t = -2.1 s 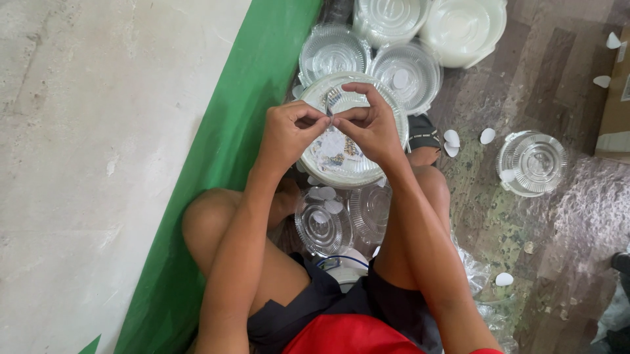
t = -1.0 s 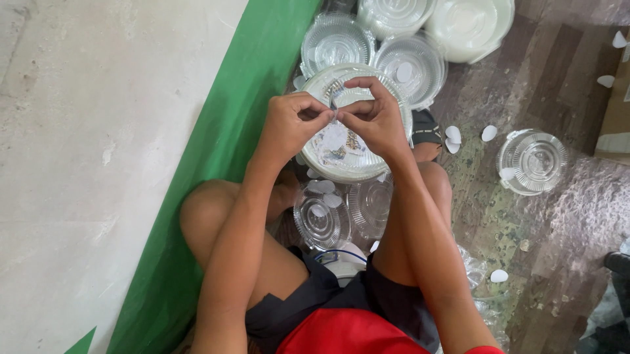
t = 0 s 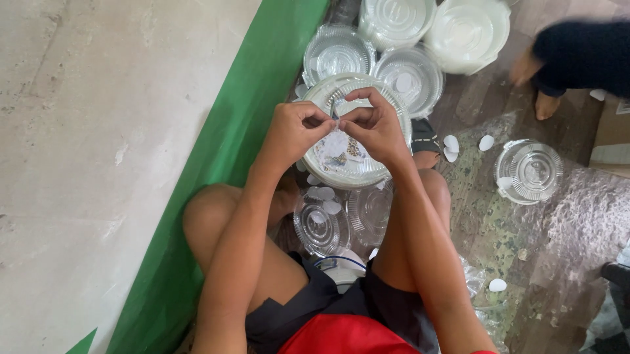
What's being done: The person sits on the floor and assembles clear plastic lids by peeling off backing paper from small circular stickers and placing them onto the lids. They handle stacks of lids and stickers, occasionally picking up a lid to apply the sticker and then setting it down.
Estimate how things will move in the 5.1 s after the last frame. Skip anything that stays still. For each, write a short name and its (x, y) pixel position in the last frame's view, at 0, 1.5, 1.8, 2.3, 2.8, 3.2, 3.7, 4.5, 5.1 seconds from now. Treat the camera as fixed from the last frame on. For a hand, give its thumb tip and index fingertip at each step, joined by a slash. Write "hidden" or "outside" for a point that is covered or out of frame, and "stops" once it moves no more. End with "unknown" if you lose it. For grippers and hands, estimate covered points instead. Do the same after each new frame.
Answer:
round printed sticker with white backing: (335, 114) (355, 119) (355, 122) (360, 119) (362, 119) (368, 120) (367, 120) (365, 116) (362, 113)
left hand: (333, 122)/(333, 123) (353, 124)/(352, 126) (354, 128)/(355, 127) (358, 125)/(360, 126) (359, 125)/(360, 125) (366, 125)/(367, 125) (366, 125)/(367, 125) (363, 127)/(364, 127) (360, 125)/(361, 126)
right hand: (342, 129)/(347, 102) (356, 130)/(365, 99) (358, 131)/(369, 101) (360, 129)/(375, 98) (363, 128)/(379, 94) (368, 129)/(388, 92) (369, 129)/(385, 97) (367, 130)/(385, 97) (363, 130)/(382, 99)

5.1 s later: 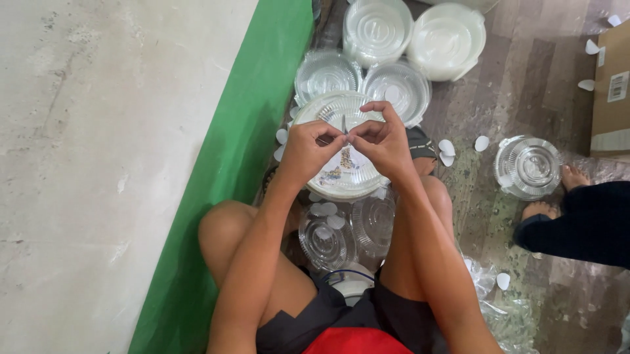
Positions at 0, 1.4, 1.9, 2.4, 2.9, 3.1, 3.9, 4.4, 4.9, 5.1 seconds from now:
right hand: (349, 142)/(362, 112) (347, 137)/(364, 107) (348, 140)/(362, 103) (348, 139)/(366, 97) (347, 141)/(365, 99) (345, 142)/(362, 100) (351, 140)/(365, 104) (352, 139)/(365, 103) (353, 140)/(367, 106) (353, 142)/(368, 108)

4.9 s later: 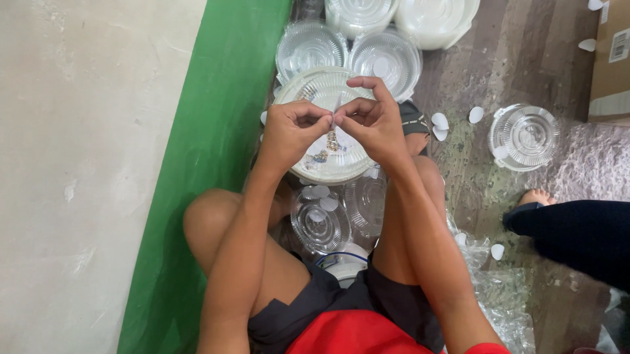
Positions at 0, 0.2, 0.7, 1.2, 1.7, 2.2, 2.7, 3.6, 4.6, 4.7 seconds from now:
round printed sticker with white backing: (337, 106) (337, 106) (342, 106) (384, 118) (401, 112) (394, 114) (389, 112) (272, 109) (267, 118) (271, 121)
round printed sticker with white backing: hidden hidden hidden (431, 180) (431, 180) (423, 185) (417, 193) (359, 113) (323, 88) (329, 89)
left hand: (333, 119)/(334, 114) (333, 120)/(333, 114) (338, 122)/(339, 115) (380, 123)/(377, 119) (403, 110)/(406, 110) (399, 109)/(400, 108) (391, 106)/(394, 104) (264, 106)/(262, 108) (260, 123)/(258, 129) (265, 126)/(262, 131)
right hand: (335, 121)/(348, 84) (335, 123)/(349, 85) (339, 121)/(353, 89) (411, 129)/(416, 104) (431, 183)/(457, 169) (416, 187)/(432, 176) (416, 184)/(421, 189) (349, 113)/(354, 102) (309, 88)/(312, 72) (315, 90)/(321, 73)

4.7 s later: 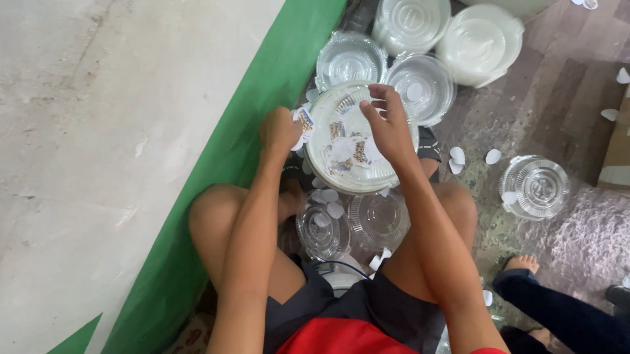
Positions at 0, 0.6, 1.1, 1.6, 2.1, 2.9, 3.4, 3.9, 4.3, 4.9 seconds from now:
round printed sticker with white backing: (302, 122) (311, 128) (322, 136) (322, 136) hidden hidden hidden hidden hidden hidden
round printed sticker with white backing: (372, 105) (356, 123) (416, 117) (428, 97) (400, 109) (403, 97) (409, 96) (403, 102) (403, 107) (400, 107)
left hand: (297, 125)/(292, 129) (359, 94)/(359, 86) (414, 114)/(420, 97) (434, 100)/(438, 95) (401, 107)/(405, 103) (409, 105)/(409, 104) (412, 108)/(414, 104) (407, 105)/(407, 101) (410, 105)/(407, 101) (408, 112)/(404, 106)
right hand: (361, 103)/(369, 89) (359, 128)/(356, 113) (428, 112)/(435, 99) (432, 101)/(430, 92) (406, 108)/(403, 99) (412, 106)/(411, 94) (410, 113)/(410, 101) (404, 115)/(409, 99) (408, 114)/(407, 102) (404, 117)/(402, 109)

